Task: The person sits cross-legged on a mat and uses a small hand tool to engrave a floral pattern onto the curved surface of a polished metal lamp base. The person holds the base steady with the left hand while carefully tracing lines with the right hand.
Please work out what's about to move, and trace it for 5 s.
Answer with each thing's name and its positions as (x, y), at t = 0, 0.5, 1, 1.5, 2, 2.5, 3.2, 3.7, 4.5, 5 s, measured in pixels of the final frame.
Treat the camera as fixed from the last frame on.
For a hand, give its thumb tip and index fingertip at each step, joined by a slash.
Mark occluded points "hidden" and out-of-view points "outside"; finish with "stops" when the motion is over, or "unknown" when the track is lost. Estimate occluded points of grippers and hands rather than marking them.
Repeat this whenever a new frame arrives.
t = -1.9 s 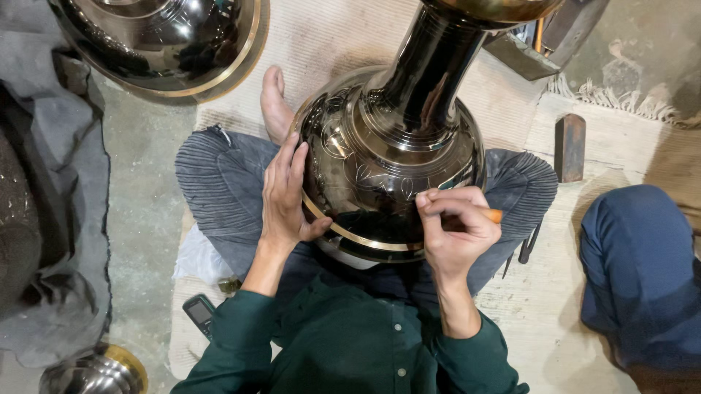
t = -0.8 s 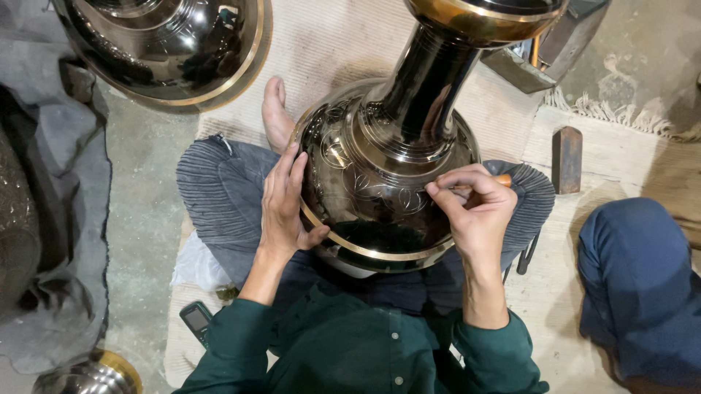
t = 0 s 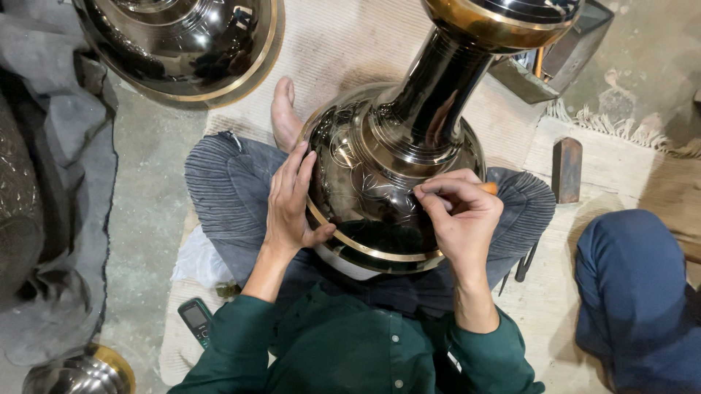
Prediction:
orange-handled engraving tool: (458, 190) (458, 196) (443, 173) (435, 167) (432, 166) (435, 168) (440, 171) (441, 174) (446, 181) (448, 185)
right hand: (420, 191)/(423, 184) (418, 189)/(423, 190) (408, 182)/(412, 165) (406, 179)/(421, 131) (403, 178)/(398, 170) (412, 179)/(412, 188) (404, 182)/(422, 193) (407, 186)/(427, 200) (411, 190)/(433, 205) (413, 195)/(438, 211)

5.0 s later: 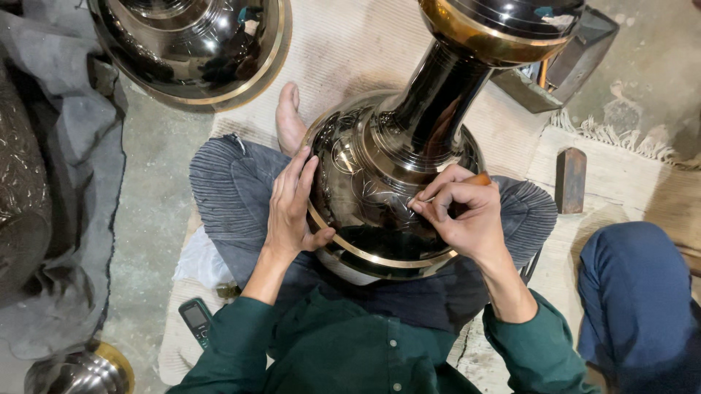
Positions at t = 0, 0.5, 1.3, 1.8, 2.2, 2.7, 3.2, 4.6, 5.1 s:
orange-handled engraving tool: (450, 192) (457, 195) (481, 215) (475, 219) (475, 219) (471, 221) (468, 222) (465, 224) (463, 225)
right hand: (415, 200)/(439, 217) (421, 200)/(441, 219) (446, 198)/(453, 201) (442, 199)/(445, 208) (446, 197)/(447, 205) (441, 200)/(443, 209) (437, 202)/(437, 213) (434, 206)/(435, 217) (430, 208)/(432, 222)

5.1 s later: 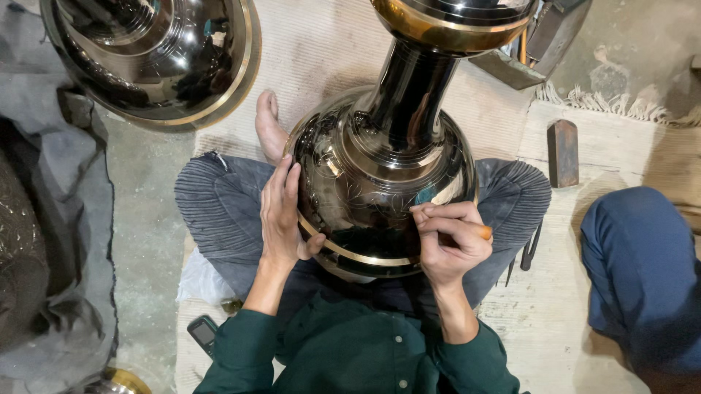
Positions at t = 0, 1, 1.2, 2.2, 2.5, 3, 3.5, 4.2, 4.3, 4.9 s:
orange-handled engraving tool: (452, 221) (464, 217) (505, 211) (437, 279) (405, 297) (460, 297) (451, 202) (448, 209) (447, 209) (441, 207)
left hand: (328, 231)/(293, 163) (328, 230)/(292, 163) (328, 230)/(291, 163) (302, 183)/(292, 134) (285, 142)/(291, 125) (287, 167)/(276, 152) (293, 169)/(285, 162) stops
right hand: (418, 207)/(421, 221) (434, 207)/(432, 216) (493, 199)/(498, 202) (439, 244)/(430, 250) (402, 266)/(395, 262) (431, 293)/(439, 298) (413, 196)/(420, 189) (410, 200)/(416, 197) (408, 201)/(415, 198) (404, 203)/(408, 199)

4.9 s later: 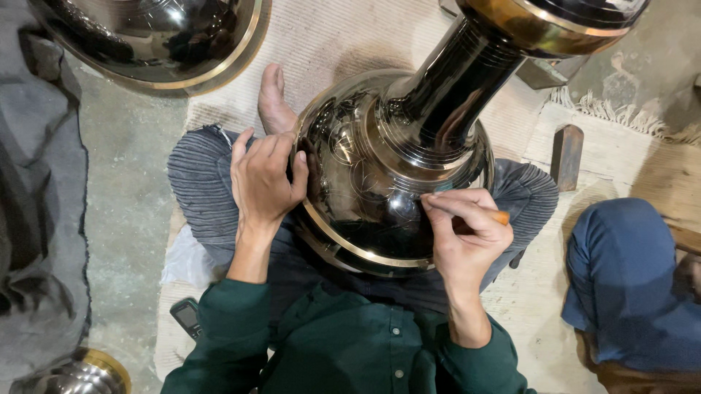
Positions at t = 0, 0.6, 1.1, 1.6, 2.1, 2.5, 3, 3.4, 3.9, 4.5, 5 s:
orange-handled engraving tool: (467, 209) (466, 205) (465, 203) (465, 203) (464, 204) (478, 199) (477, 193) (478, 198) (479, 203) (478, 211) (475, 220)
right hand: (426, 199)/(433, 197) (425, 201)/(431, 198) (424, 200)/(431, 198) (426, 204)/(429, 202) (427, 209)/(430, 209) (436, 201)/(444, 195) (435, 193)/(443, 192) (435, 196)/(443, 201) (436, 197)/(445, 204) (434, 201)/(443, 209) (430, 207)/(440, 217)

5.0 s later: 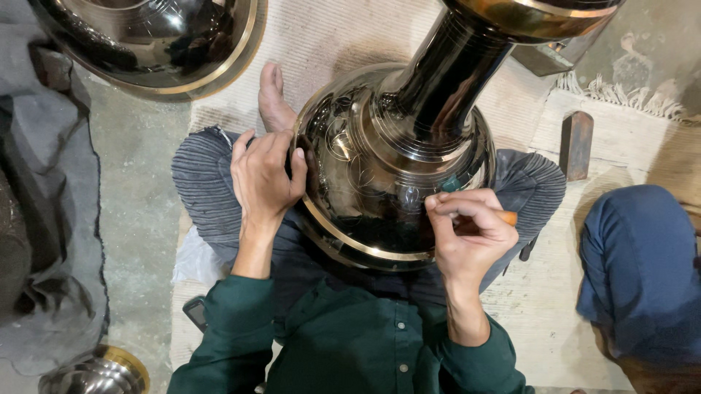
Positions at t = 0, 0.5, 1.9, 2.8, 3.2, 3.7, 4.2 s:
orange-handled engraving tool: (473, 210) (471, 214) (469, 200) (467, 203) (460, 200) (448, 174) (435, 164)
right hand: (428, 199)/(438, 208) (426, 199)/(436, 212) (426, 187)/(435, 195) (423, 189)/(432, 196) (415, 188)/(426, 197) (408, 177)/(416, 170) (398, 172)/(403, 153)

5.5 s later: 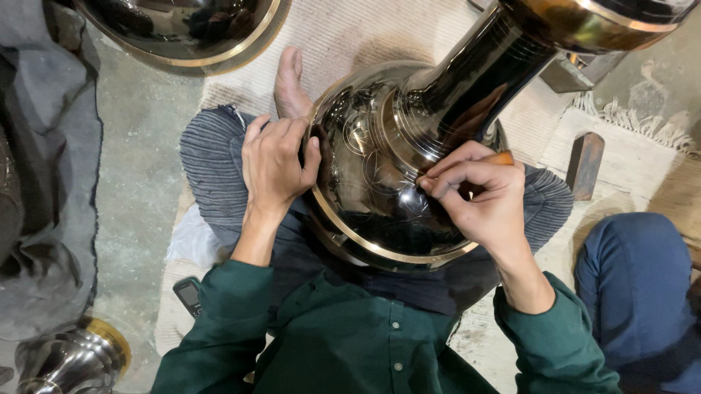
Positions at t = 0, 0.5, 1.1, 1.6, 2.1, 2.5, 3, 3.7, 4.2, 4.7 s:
orange-handled engraving tool: (467, 170) (469, 174) (471, 178) (473, 183) (473, 184) (480, 192) (500, 226) (494, 228) stops
right hand: (430, 179)/(432, 189) (432, 183)/(436, 193) (438, 186)/(439, 195) (437, 191)/(441, 201) (438, 190)/(443, 201) (442, 196)/(448, 207) (468, 202)/(483, 201) (464, 201)/(466, 212) (459, 202)/(459, 215) (455, 204)/(456, 215)

